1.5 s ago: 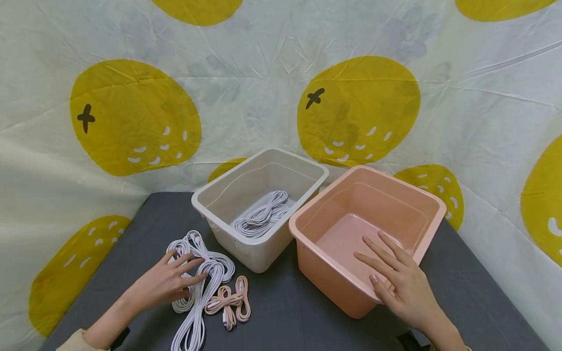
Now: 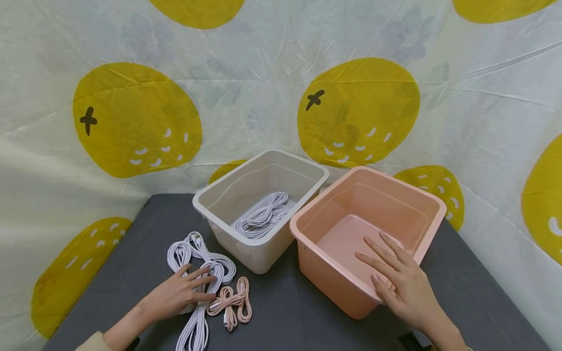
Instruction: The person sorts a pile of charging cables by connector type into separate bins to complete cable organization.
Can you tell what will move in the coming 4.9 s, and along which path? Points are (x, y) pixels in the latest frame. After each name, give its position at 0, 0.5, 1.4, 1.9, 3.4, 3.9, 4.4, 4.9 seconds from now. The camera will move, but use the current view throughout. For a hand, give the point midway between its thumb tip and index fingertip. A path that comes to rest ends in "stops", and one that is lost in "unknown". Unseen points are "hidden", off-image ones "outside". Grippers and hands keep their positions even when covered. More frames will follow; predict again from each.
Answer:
large coiled white cable: (201, 308) (207, 308) (210, 297) (205, 286) (199, 232) (217, 208) (239, 179) (257, 166)
left hand: (210, 301) (214, 304) (211, 299) (206, 286) (199, 233) (219, 210) (245, 181) (263, 165)

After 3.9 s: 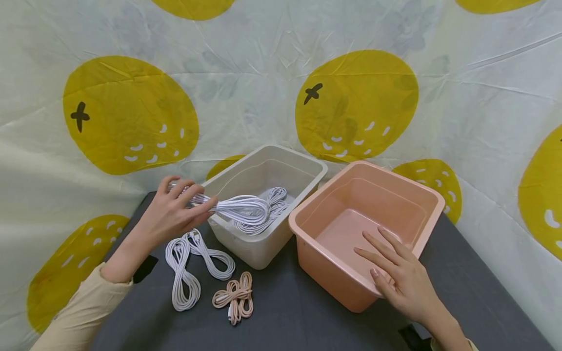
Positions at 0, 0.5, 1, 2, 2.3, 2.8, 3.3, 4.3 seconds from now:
large coiled white cable: (216, 206) (238, 176) (255, 162) (265, 204) stops
left hand: (218, 207) (243, 178) (261, 161) (274, 155) (269, 156) (263, 163) (250, 181) (203, 229)

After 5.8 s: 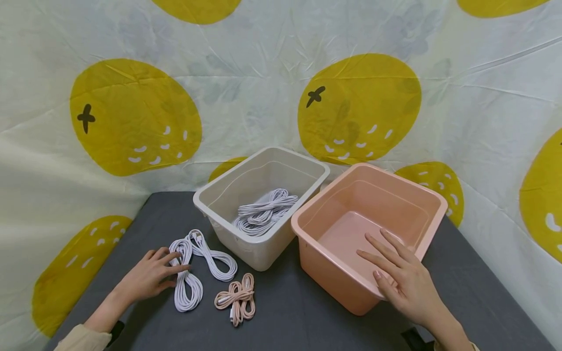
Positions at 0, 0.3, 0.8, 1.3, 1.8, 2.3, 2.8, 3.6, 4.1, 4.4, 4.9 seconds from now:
coiled white cable: (182, 273) (182, 273) (183, 275) (181, 274) (183, 269) (186, 259) (181, 250) (173, 224) (163, 201) (181, 191) (214, 169)
left hand: (186, 277) (189, 278) (192, 280) (191, 279) (191, 274) (200, 266) (199, 256) (186, 230) (175, 209) (195, 195) (228, 173)

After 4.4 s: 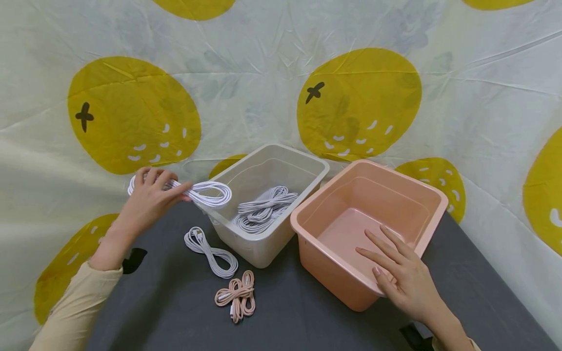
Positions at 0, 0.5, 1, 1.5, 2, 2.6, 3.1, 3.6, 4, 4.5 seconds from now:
coiled white cable: (179, 189) (212, 167) (240, 147) (260, 143) (264, 198) stops
left hand: (193, 194) (226, 171) (252, 149) (271, 144) (276, 140) (268, 150) (257, 167) (248, 192) (244, 217) (227, 237)

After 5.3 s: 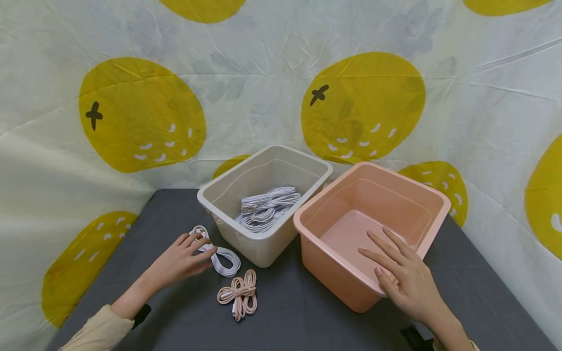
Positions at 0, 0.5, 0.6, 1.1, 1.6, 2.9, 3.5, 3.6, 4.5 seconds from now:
small coiled white cable: (212, 251) (212, 251) (212, 251) (212, 250) (212, 251) (200, 256) (192, 253) (190, 252) (175, 234)
left hand: (219, 259) (223, 263) (224, 264) (225, 264) (231, 264) (226, 268) (220, 266) (218, 265) (208, 244)

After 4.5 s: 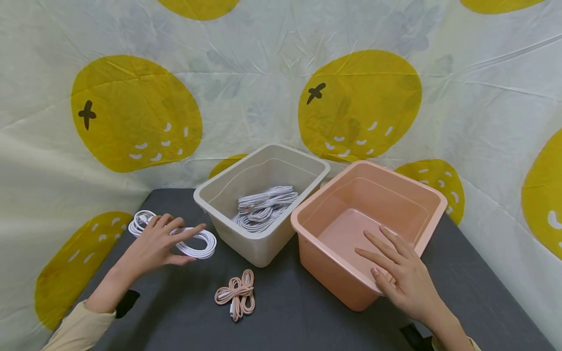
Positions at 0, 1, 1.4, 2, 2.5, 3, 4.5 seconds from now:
small coiled white cable: (171, 235) (193, 190) (219, 168) (249, 150) (258, 139) (262, 144) (266, 192)
left hand: (205, 245) (227, 201) (252, 179) (283, 158) (291, 139) (291, 138) (277, 154)

